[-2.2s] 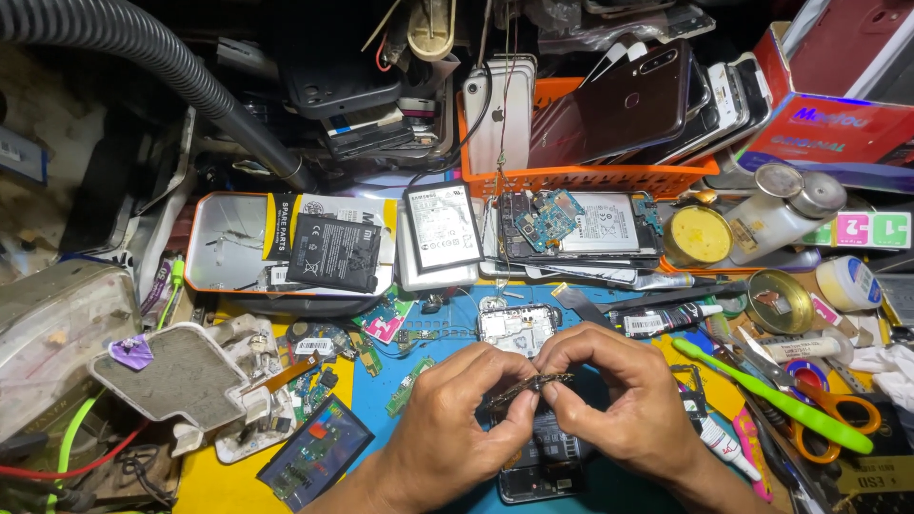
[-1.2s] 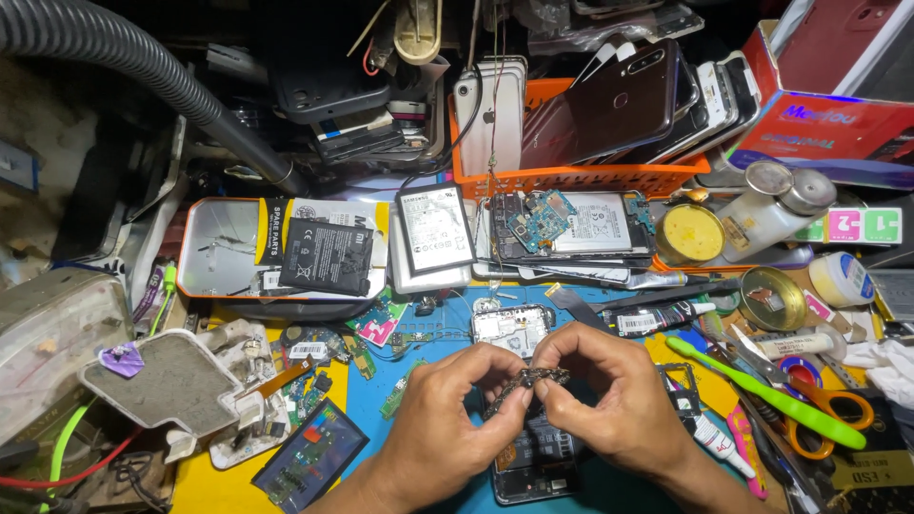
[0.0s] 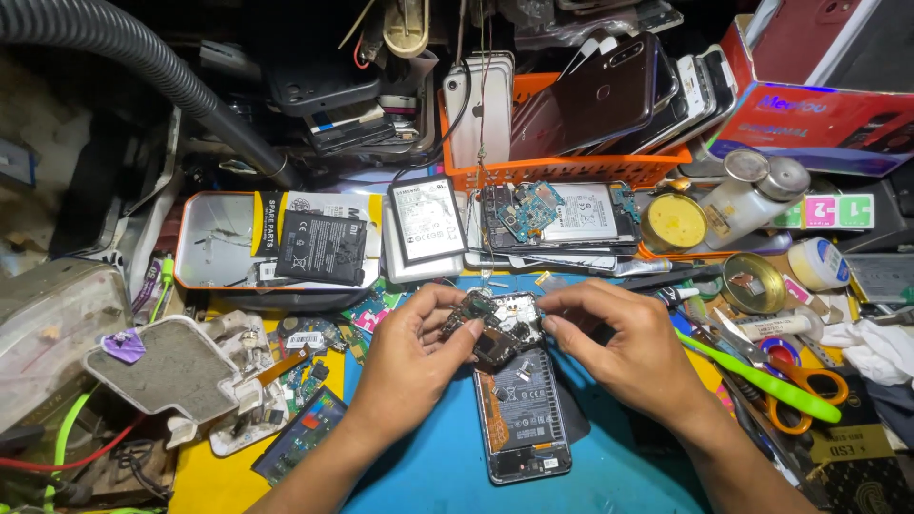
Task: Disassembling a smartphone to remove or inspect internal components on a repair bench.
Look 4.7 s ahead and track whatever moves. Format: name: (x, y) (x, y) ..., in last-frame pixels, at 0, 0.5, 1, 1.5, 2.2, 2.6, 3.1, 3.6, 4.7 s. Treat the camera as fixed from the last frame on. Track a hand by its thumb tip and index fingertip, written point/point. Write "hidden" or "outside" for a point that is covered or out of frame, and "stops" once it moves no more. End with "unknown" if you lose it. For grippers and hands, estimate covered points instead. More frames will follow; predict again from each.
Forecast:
dark smartphone motherboard: (487, 331) (506, 318) (502, 329) (510, 344) (512, 348) (504, 351) (510, 359) (515, 364) (516, 367)
tiny camera module: (524, 371) (527, 362) (530, 352) (534, 340) (529, 333) (523, 339) (530, 340) stops
left hand: (484, 329)/(479, 315) (493, 313)/(495, 301) (496, 329)/(500, 318) (508, 340)/(515, 326) (519, 360)/(524, 334) (513, 350)/(517, 340) (517, 355)/(520, 340) (514, 359)/(513, 341) (518, 359)/(514, 348)
right hand: (549, 323)/(543, 305) (526, 387)/(526, 376) (533, 412)/(532, 407) (545, 350)/(538, 335) (533, 345)/(536, 332) (531, 352)/(529, 333) (537, 351)/(538, 348) stops

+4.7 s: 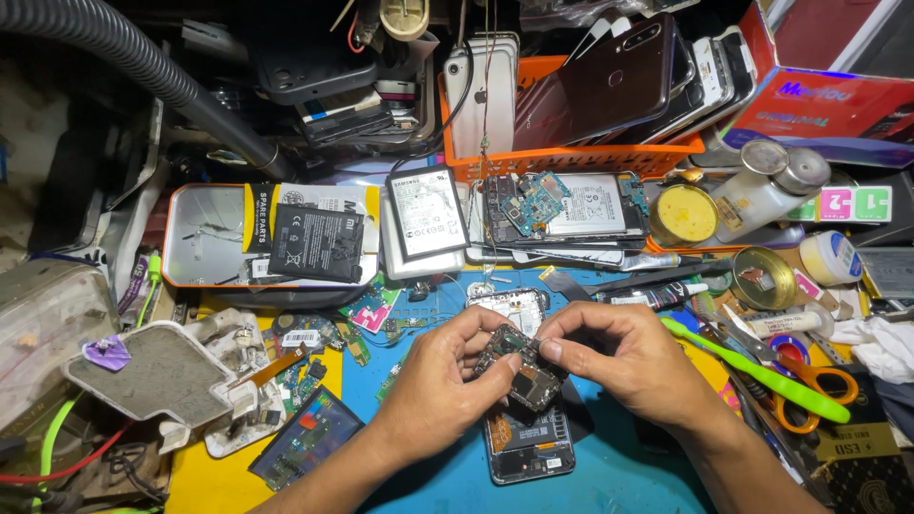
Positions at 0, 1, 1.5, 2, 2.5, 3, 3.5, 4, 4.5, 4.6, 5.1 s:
dark smartphone motherboard: (518, 368) (502, 359) (509, 356) (507, 359) (499, 351) (499, 349) (500, 347) (497, 348) (500, 357) (500, 356) (508, 350)
right hand: (545, 349)/(541, 351) (536, 364)/(537, 355) (538, 353)/(539, 356) (534, 353)/(535, 352) (525, 355)/(535, 344) (523, 354)/(535, 345) (524, 354)/(536, 346) (521, 356)/(535, 351) (537, 356)/(540, 351) (538, 360)/(538, 353) (527, 365)/(538, 346)

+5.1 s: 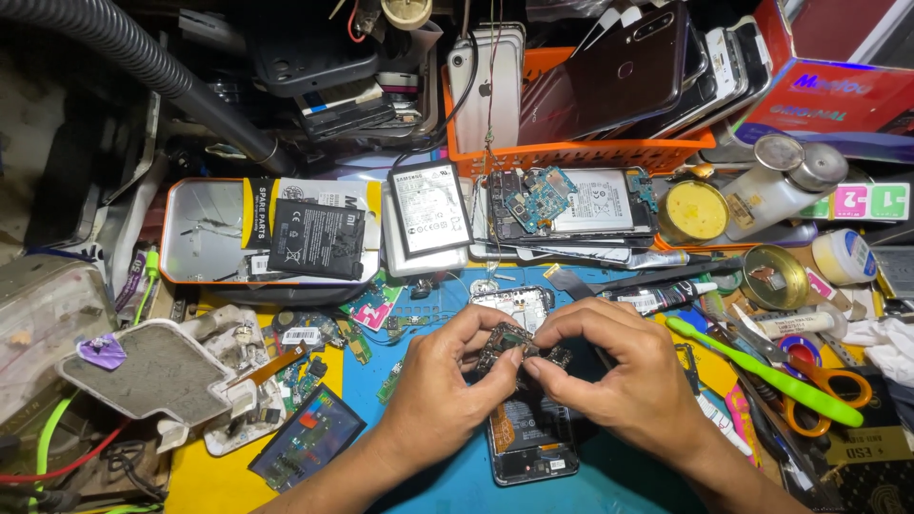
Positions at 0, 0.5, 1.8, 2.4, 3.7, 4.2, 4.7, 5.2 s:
dark smartphone motherboard: (511, 351) (506, 348) (512, 352) (482, 319) (501, 341) (508, 352) stops
left hand: (518, 354)/(515, 342) (510, 355)/(517, 333) (515, 359)/(515, 336) (474, 314)/(480, 290) (500, 332)/(509, 302) (511, 347)/(509, 315) (519, 355)/(526, 313) (521, 362)/(524, 318)
right hand: (530, 366)/(543, 347) (533, 353)/(545, 345) (538, 367)/(539, 342) (530, 388)/(535, 378) (548, 364)/(555, 353) (549, 350)/(544, 333) (542, 355)/(551, 313) (538, 357)/(544, 303)

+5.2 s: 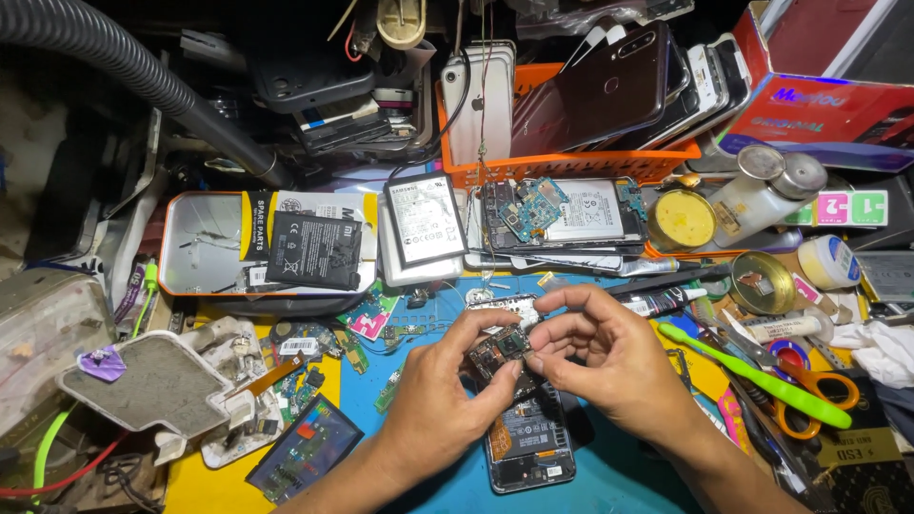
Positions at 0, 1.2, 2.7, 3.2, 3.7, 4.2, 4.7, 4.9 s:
left hand: (515, 369)/(518, 325) (522, 373)/(521, 347) (512, 355)/(506, 337) stops
right hand: (533, 364)/(537, 310) (528, 372)/(536, 321) (536, 356)/(533, 338) (537, 357)/(532, 339) (534, 358)/(532, 343) stops

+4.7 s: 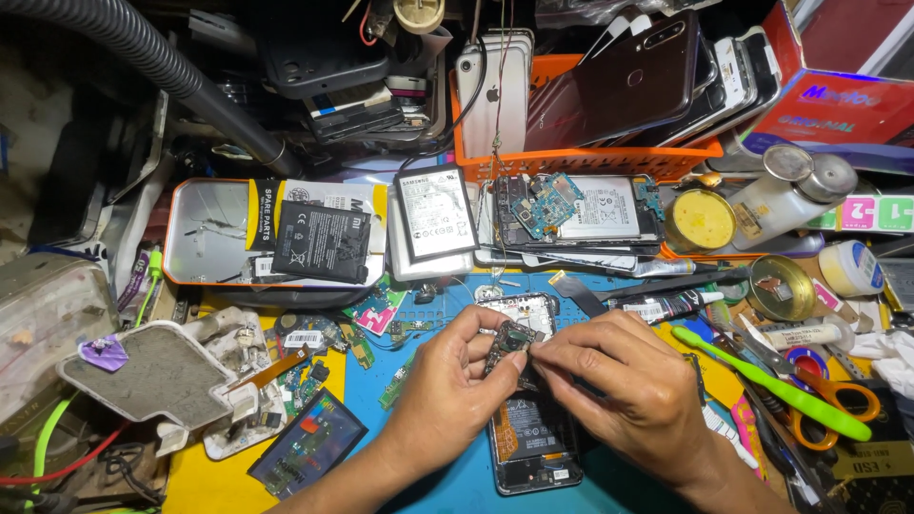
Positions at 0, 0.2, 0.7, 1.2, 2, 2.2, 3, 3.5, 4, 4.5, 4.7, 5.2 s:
dark smartphone motherboard: (514, 351) (514, 353) (513, 356) (514, 361) (519, 375) (521, 375) (520, 368) (529, 376) (528, 366) (523, 359) (512, 351) (510, 352)
left hand: (522, 359)/(514, 342) (523, 357)/(513, 343) (521, 359)/(513, 345) (521, 362)/(513, 349) (533, 384)/(531, 357) (534, 386)/(533, 361) (529, 381)/(527, 355) (533, 389)/(534, 362) (528, 380)/(532, 353) (527, 373)/(525, 347) (520, 360)/(518, 336) (518, 359)/(513, 345)
right hand: (539, 365)/(537, 350) (539, 363)/(537, 348) (541, 360)/(538, 348) (542, 362)/(546, 342) (550, 370)/(555, 366) (551, 370)/(558, 368) (548, 374)/(550, 362) (544, 376)/(553, 371) (545, 369)/(549, 362) (542, 369)/(545, 347) (535, 368)/(547, 340) (532, 361)/(544, 355)

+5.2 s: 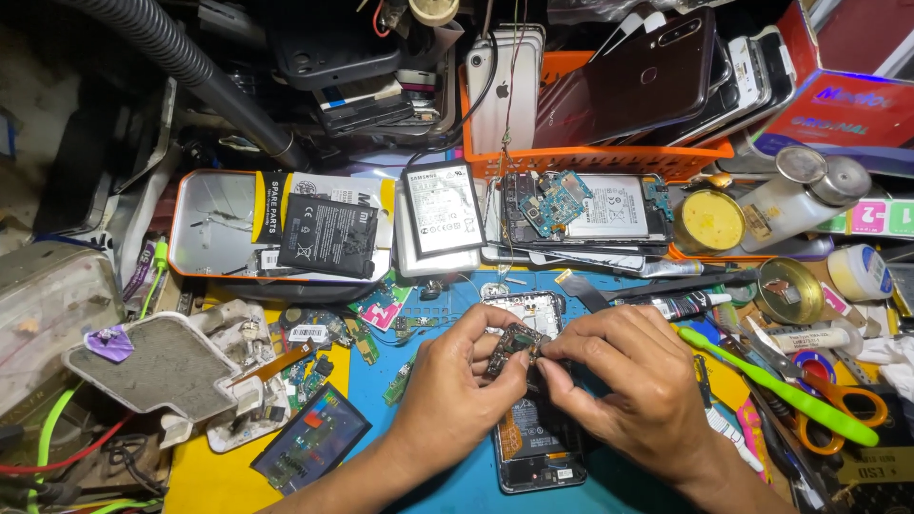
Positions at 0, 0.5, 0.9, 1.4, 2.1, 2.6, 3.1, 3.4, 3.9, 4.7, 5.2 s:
dark smartphone motherboard: (517, 350) (525, 357) (524, 354) (523, 363) (544, 355) (544, 361) (540, 353) stops
left hand: (525, 358)/(520, 343) (528, 367)/(521, 347) (530, 356)/(522, 339) (531, 362)/(527, 360) (538, 369)/(542, 365) (534, 373)/(535, 369) (527, 361)/(524, 361) (526, 359)/(525, 355) (526, 365)/(528, 358) (532, 370)/(534, 363) (535, 370)/(537, 354)
right hand: (540, 359)/(553, 354) (548, 366)/(554, 337) (550, 359)/(557, 345) (550, 367)/(546, 355) (555, 362)/(554, 326) (549, 373)/(547, 335) (557, 362)/(561, 333) (552, 356)/(555, 341) (548, 361)/(559, 348) (546, 362)/(561, 351) (551, 359)/(570, 343)

